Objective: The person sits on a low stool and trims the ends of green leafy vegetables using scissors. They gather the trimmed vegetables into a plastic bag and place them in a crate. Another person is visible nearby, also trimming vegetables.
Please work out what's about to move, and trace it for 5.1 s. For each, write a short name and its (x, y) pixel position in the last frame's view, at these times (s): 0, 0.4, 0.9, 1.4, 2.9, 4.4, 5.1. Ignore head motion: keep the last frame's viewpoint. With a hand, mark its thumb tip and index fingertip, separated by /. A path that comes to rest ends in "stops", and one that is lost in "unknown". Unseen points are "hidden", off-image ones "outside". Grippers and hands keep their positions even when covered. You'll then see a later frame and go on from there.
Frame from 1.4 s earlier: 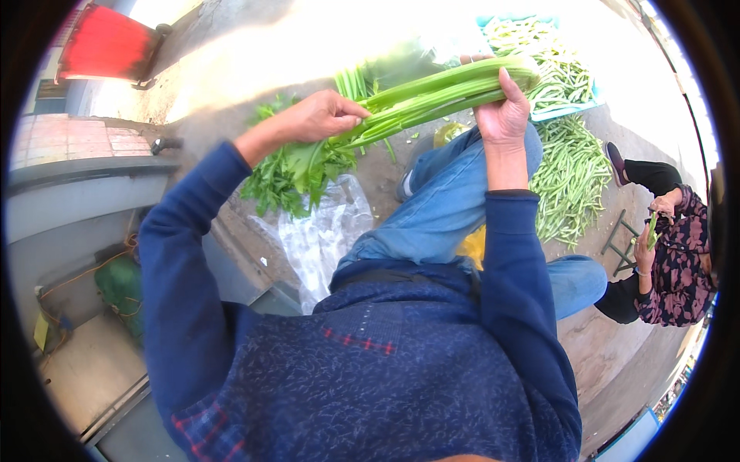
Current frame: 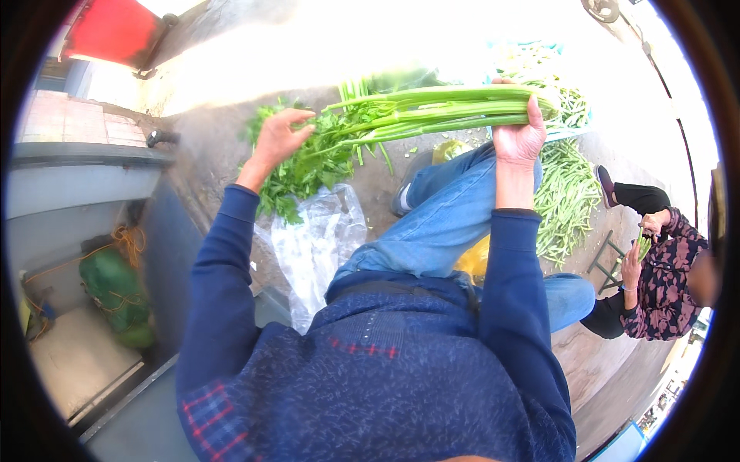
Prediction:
celery bunch: (428, 113) (428, 114) (421, 114) (420, 124) (438, 98) (450, 108) (447, 115)
left hand: (310, 128)/(312, 115) (327, 146)/(330, 135) (291, 165)/(300, 176) (302, 211)/(310, 207) (338, 153)/(339, 127) (395, 117)/(395, 98) (375, 121)/(374, 117)
right hand: (536, 98)/(513, 79) (539, 101)/(518, 82) (532, 91)/(515, 77) (532, 91)/(513, 77) (548, 96)/(536, 82) (534, 98)/(516, 81) (515, 97)/(500, 80)

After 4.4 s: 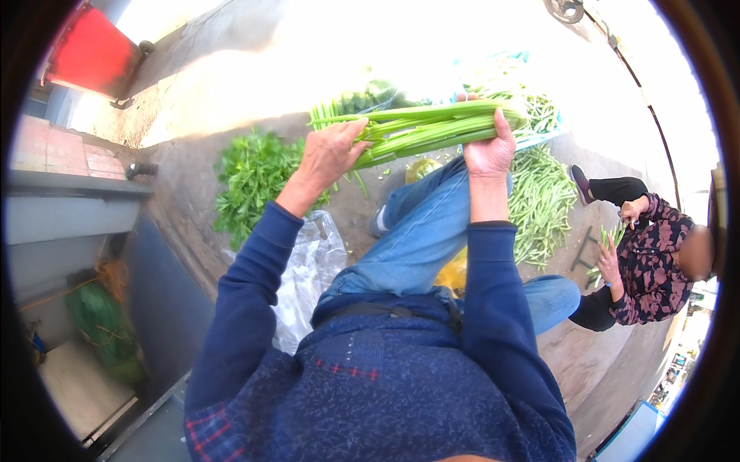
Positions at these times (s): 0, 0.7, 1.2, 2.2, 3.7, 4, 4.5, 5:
left hand: (366, 142)/(365, 123) (347, 147)/(346, 143) (342, 124)/(341, 125) (319, 144)/(316, 139) (285, 150)/(284, 152) (252, 150)/(247, 142) (374, 146)/(379, 134) (365, 144)/(368, 145)
right hand: (500, 111)/(481, 95) (481, 112)/(466, 97) (475, 109)/(474, 96) (517, 116)/(498, 100) (517, 114)/(496, 96) (517, 115)/(497, 97) (513, 117)/(494, 99) (494, 113)/(477, 98)

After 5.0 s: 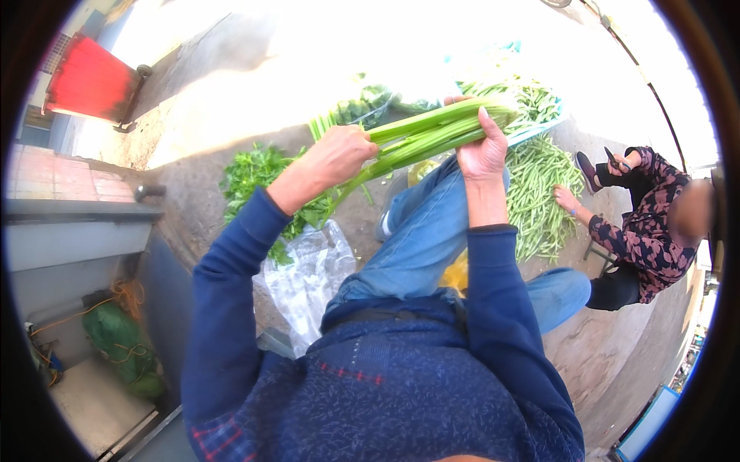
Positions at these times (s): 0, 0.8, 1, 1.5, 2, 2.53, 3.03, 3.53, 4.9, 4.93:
celery bunch: (416, 139) (417, 150) (425, 161) (425, 159) (417, 159) (416, 155) (420, 156) (415, 150) (421, 162) (421, 164)
left hand: (359, 153)/(362, 154) (295, 135)/(294, 116) (375, 169)/(390, 147) (363, 151)/(366, 147) (358, 145)/(361, 141) (337, 147)/(347, 144) (368, 147)/(363, 141) (327, 160)/(330, 155) (355, 152)/(356, 154) (353, 148)/(351, 152)
right hand: (484, 110)/(466, 96) (507, 124)/(483, 92) (520, 132)/(492, 93) (500, 125)/(473, 93) (481, 128)/(459, 100) (500, 123)/(478, 98) (497, 124)/(476, 97) (500, 118)/(481, 96) (493, 126)/(471, 98) (490, 126)/(468, 99)

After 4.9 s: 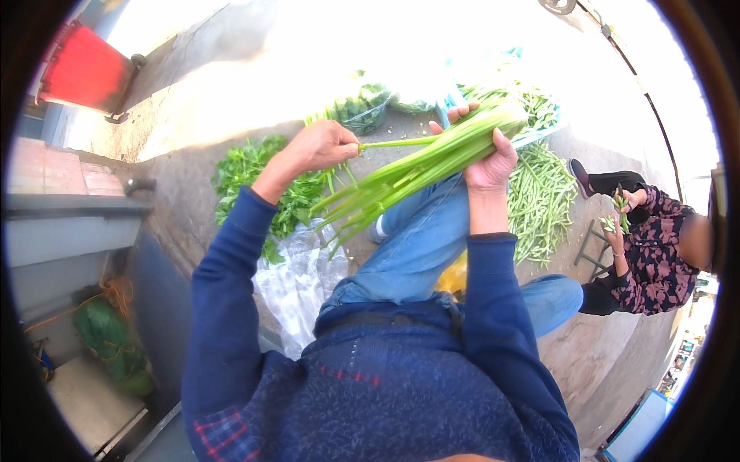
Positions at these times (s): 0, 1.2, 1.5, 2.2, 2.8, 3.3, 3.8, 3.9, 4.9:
celery bunch: (422, 169) (286, 129) (289, 158) (323, 126) stops
yellow plastic bag: (453, 277) (453, 277) (453, 277) (453, 277) (439, 241) (471, 228) (487, 228) (489, 229) (453, 265)
left hand: (352, 150)/(349, 153) (286, 116)/(293, 103) (285, 132)/(286, 133) (320, 138)/(316, 134) (512, 200)/(511, 195) (467, 244)/(465, 240) (467, 260)/(468, 257) (469, 259)/(471, 256) (493, 113)/(511, 91)
right hand: (496, 135)/(475, 106) (532, 135)/(511, 119) (564, 231)/(553, 218) (532, 270)/(525, 268) (449, 278)/(461, 278) (504, 264)/(499, 262) (489, 258)/(486, 255) (495, 263)/(493, 260) (454, 277)/(454, 277)

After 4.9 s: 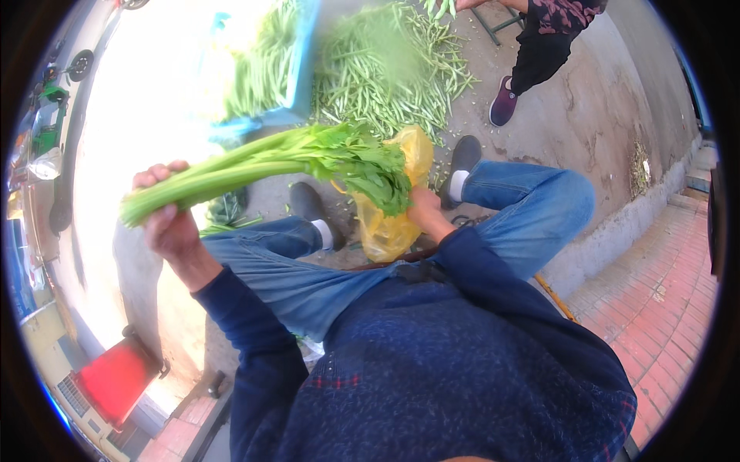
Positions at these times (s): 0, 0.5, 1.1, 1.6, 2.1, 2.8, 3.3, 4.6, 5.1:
celery bunch: (266, 159) (85, 296) (208, 283) (223, 259) (236, 257) (245, 271) (239, 268) (250, 268) (247, 273)
yellow plastic bag: (391, 202) (340, 276) stops
left hand: (170, 209)/(153, 179) (68, 356)/(43, 335) (170, 268)/(149, 245) (231, 286)/(217, 277) (242, 278)/(235, 272) (241, 290)/(227, 278) (228, 292)/(221, 282) (226, 289)/(229, 286) (244, 301)/(229, 287)
right hand: (409, 201)/(410, 199) (340, 205)/(343, 168) (182, 267)/(177, 253) (190, 233)/(188, 224) (208, 229)/(210, 222) (208, 233)/(209, 221) (205, 227)/(209, 214) (204, 222)/(206, 209) (209, 204)/(211, 196)

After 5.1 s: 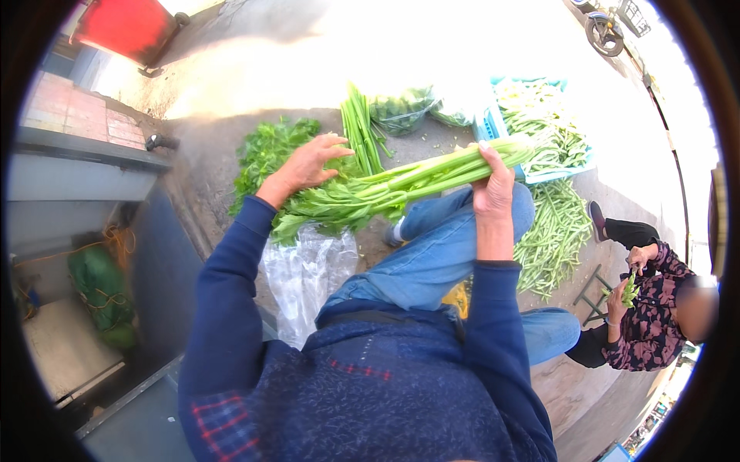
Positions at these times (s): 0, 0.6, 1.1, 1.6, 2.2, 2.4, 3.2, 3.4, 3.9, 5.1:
celery bunch: (402, 185) (406, 183) (404, 183) (405, 176) (407, 178) (402, 179) (425, 168) (429, 167) (429, 161) (421, 170)
left hand: (332, 171)/(347, 150) (327, 171)/(333, 158) (324, 152)/(324, 152) (327, 149)/(332, 136) (318, 150)/(308, 155) (315, 134)/(310, 144) (369, 149)/(369, 138) (402, 171)/(401, 161) (398, 192)/(400, 181) (398, 203)/(403, 208)

